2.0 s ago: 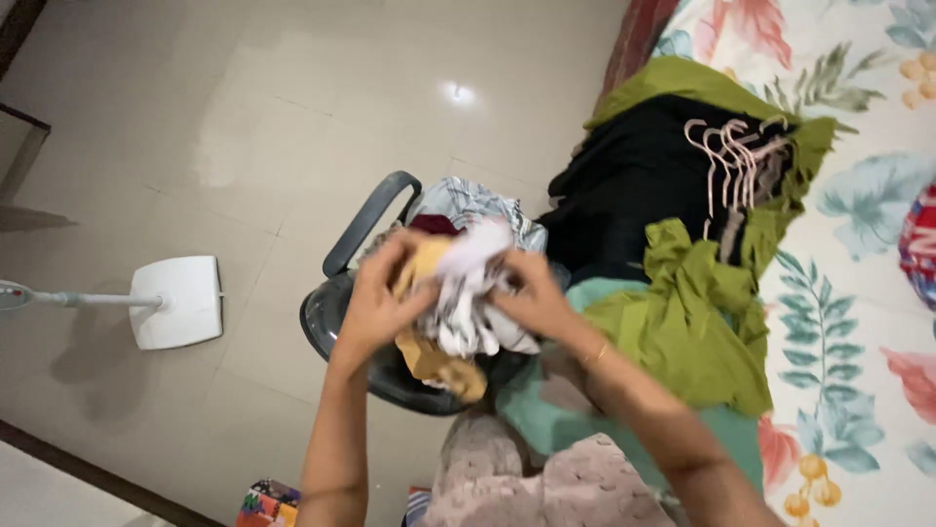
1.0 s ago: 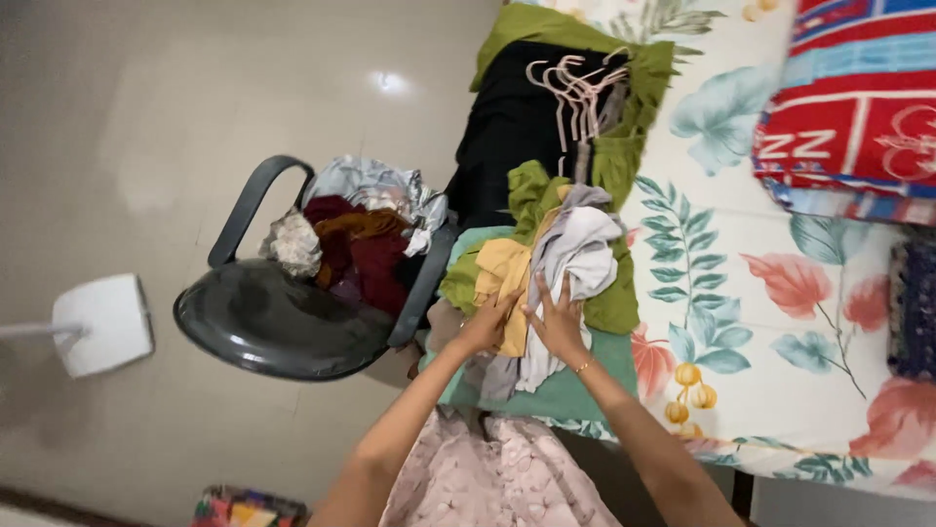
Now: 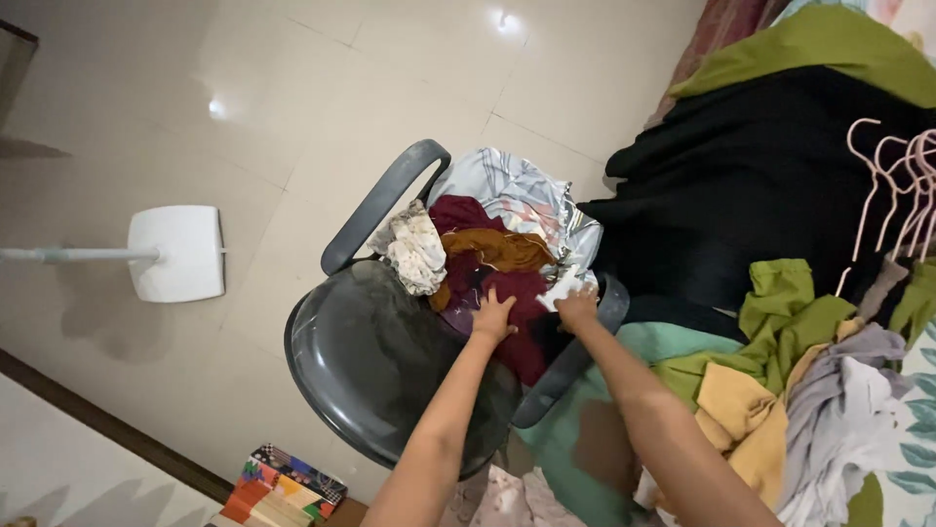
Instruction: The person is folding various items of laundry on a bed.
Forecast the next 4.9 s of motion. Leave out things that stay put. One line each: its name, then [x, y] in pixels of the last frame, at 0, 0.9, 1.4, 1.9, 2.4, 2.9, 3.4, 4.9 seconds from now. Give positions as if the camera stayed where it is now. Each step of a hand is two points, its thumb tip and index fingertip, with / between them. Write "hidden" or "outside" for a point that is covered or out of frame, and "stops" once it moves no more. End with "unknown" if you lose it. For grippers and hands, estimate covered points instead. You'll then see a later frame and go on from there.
maroon, white and black clothes bundle: [526, 310] [565, 444] outside [696, 433] [760, 402] stops
dark purple patterned pants: [462, 310] [462, 310] [462, 310] [462, 310] [462, 310] [462, 310] [458, 302] [383, 502]
cream floral garment: [412, 249] [412, 249] [412, 249] [412, 249] [412, 249] [412, 249] [409, 243] [260, 397]
rust brown and burgundy clothes: [486, 239] [486, 239] [486, 239] [486, 239] [486, 239] [486, 239] [486, 239] [343, 385]
left hand: [514, 331]/[519, 288] [493, 467]/[509, 409] outside [652, 472]/[672, 416] [581, 415]/[586, 368] [449, 324]/[435, 303] [431, 285]/[440, 254] [343, 508]/[320, 386]
right hand: [559, 324]/[556, 301] [689, 496]/[646, 468] outside [678, 503]/[714, 463] [648, 457]/[666, 417] [533, 325]/[543, 314] [472, 304]/[461, 278] [372, 507]/[385, 467]

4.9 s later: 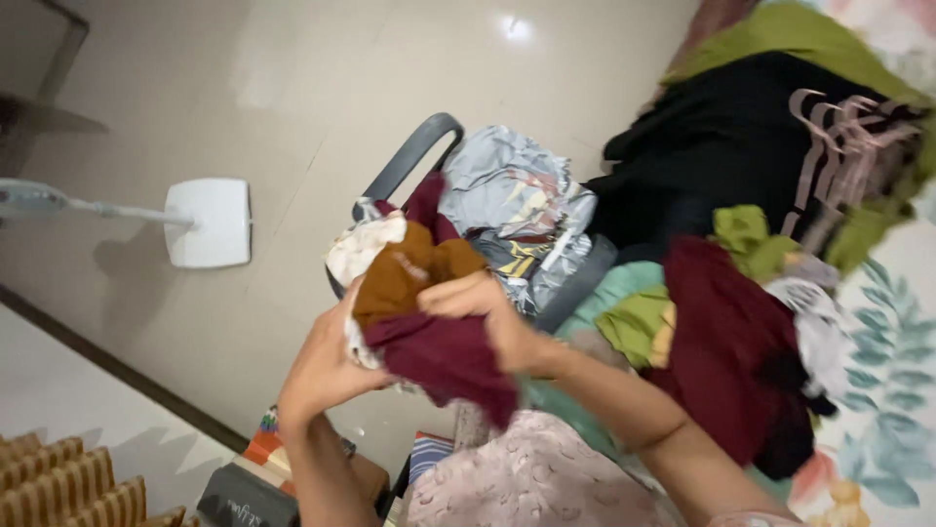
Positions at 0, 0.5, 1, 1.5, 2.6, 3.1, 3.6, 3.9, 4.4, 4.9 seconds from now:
dark purple patterned pants: [446, 359] outside [774, 444] outside outside outside outside outside outside outside
cream floral garment: [363, 256] [645, 332] [675, 356] [675, 303] [753, 323] stops
rust brown and burgundy clothes: [417, 263] [752, 274] [753, 237] stops
left hand: [411, 369]/[391, 276] [606, 326]/[599, 269] [642, 343]/[667, 289] [657, 306]/[678, 245] outside [935, 378]/[934, 367] [837, 351]/[847, 354] [856, 362]/[854, 370] outside/[921, 380] outside
right hand: [441, 353]/[446, 334] outside/[894, 306] [721, 355]/[759, 324] [858, 445]/[814, 406] outside outside [929, 465]/[931, 440] [927, 457]/[923, 437] outside outside

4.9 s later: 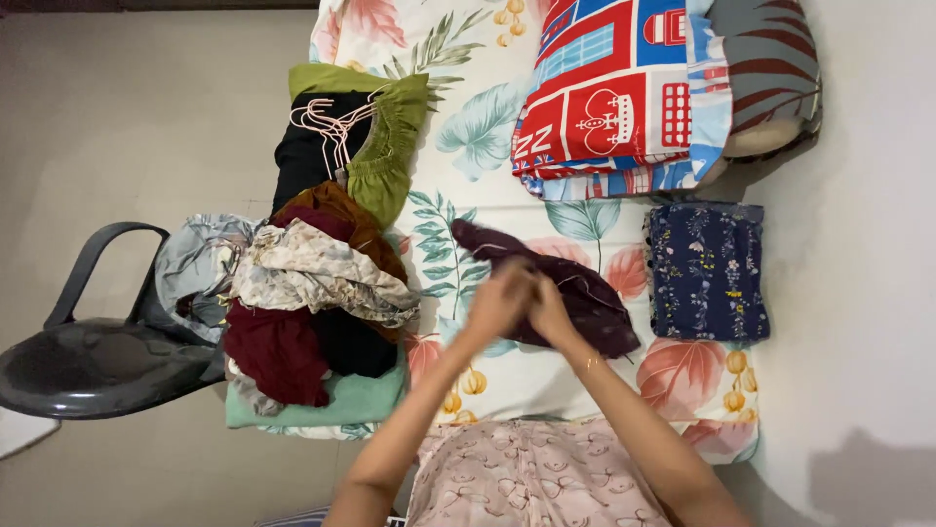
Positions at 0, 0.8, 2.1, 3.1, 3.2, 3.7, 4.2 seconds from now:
dark purple patterned pants: [563, 297] [535, 262] [545, 281] [561, 313] [558, 312] [523, 260] [501, 254]
left hand: [530, 284]/[528, 267] [563, 309]/[566, 290] [572, 321]/[577, 277] [631, 394]/[600, 404] [619, 370]/[592, 374] [416, 221]/[421, 212] [462, 258]/[466, 255]
right hand: [526, 291]/[527, 272] [604, 303]/[603, 288] [539, 293]/[531, 284] [543, 273]/[533, 267] [550, 273]/[540, 268] [620, 274]/[636, 263] [547, 256]/[549, 244]

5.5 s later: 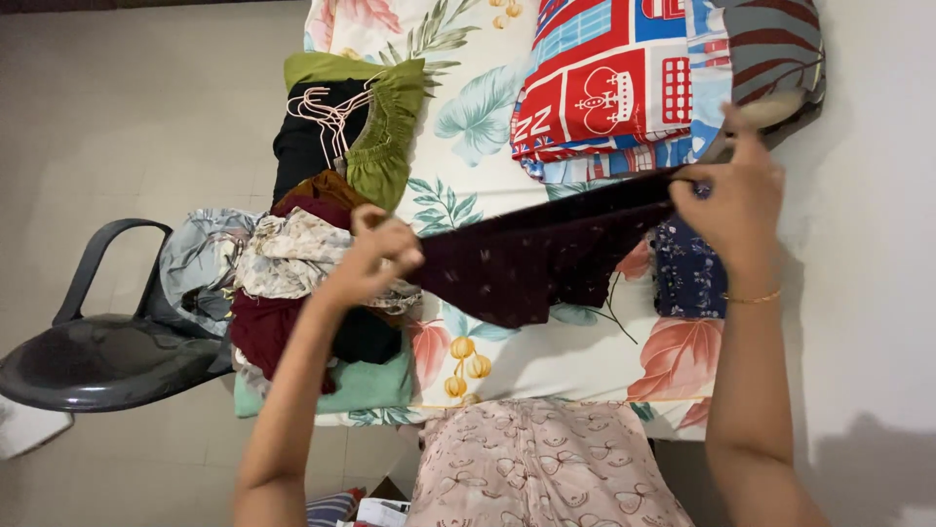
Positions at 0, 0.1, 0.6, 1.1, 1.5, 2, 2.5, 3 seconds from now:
dark purple patterned pants: [534, 256] [534, 249] [531, 244] [535, 294] [539, 326] [518, 317] [547, 308] [547, 312]
left hand: [420, 265]/[413, 269] [403, 242]/[395, 236] [375, 213]/[360, 187] [423, 214]/[435, 204] [506, 272]/[508, 268] [439, 246]/[444, 244] [536, 300]/[540, 288] [541, 303]/[539, 277]
right hand: [675, 189]/[679, 184] [688, 183]/[694, 179] [685, 214]/[703, 216] [626, 219]/[627, 210] [546, 271]/[544, 271] [592, 330]/[538, 308] [559, 306]/[559, 234] [545, 298]/[561, 234]

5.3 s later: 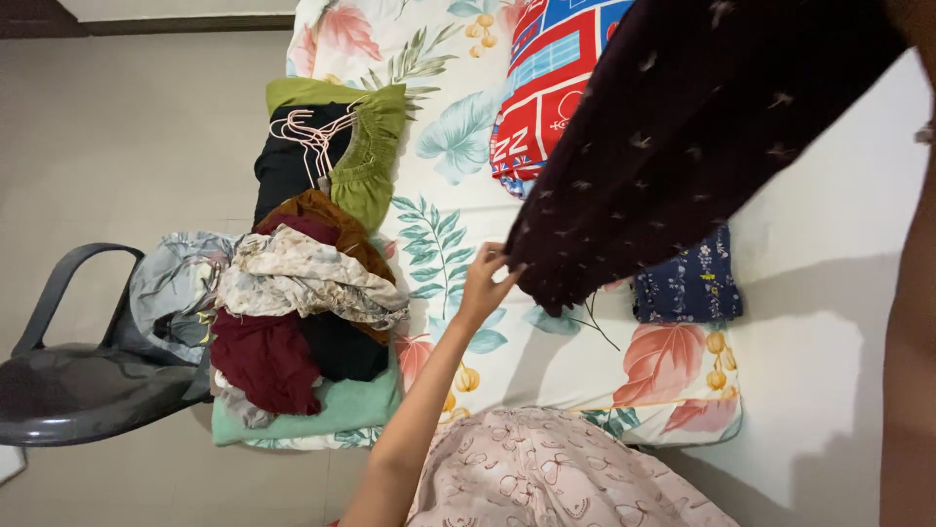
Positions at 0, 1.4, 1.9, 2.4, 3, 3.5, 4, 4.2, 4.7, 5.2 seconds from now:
dark purple patterned pants: [680, 139] [756, 162] [732, 171] [682, 231] [565, 299] [563, 295] [563, 292] [559, 299] stops
left hand: [523, 268]/[518, 260] [514, 311]/[510, 300] [468, 309]/[458, 302] [390, 359]/[372, 356] [389, 328]/[386, 323] [381, 331]/[374, 325] [408, 354]/[383, 367] [408, 359]/[376, 376] [413, 359]/[397, 363] [415, 365]/[404, 362]

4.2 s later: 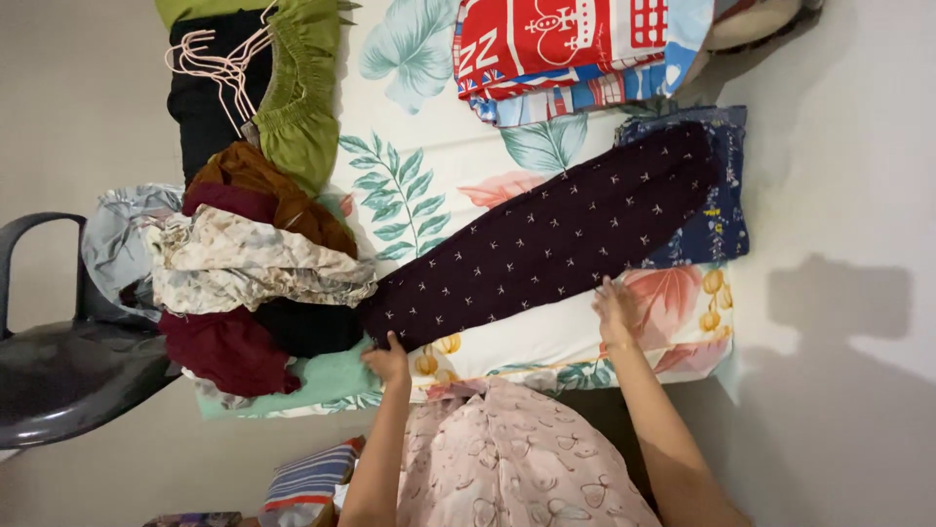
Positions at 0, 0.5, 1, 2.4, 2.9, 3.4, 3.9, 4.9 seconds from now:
dark purple patterned pants: [544, 242] [543, 245] [547, 250] [573, 225] [558, 222] [563, 234] [558, 242] [647, 187]
left hand: [390, 324]/[360, 344] [395, 324]/[380, 327] [397, 332]/[387, 326] [502, 286]/[462, 255] [553, 265]/[524, 224] [462, 254]/[451, 249] [457, 236]/[464, 229] [614, 152]/[589, 148]
right hand: [606, 281]/[608, 282] [601, 274]/[609, 271] [619, 271]/[624, 278] [592, 259]/[594, 250] [557, 289]/[558, 280] [500, 309]/[502, 313] [535, 317]/[560, 300] [655, 216]/[651, 239]

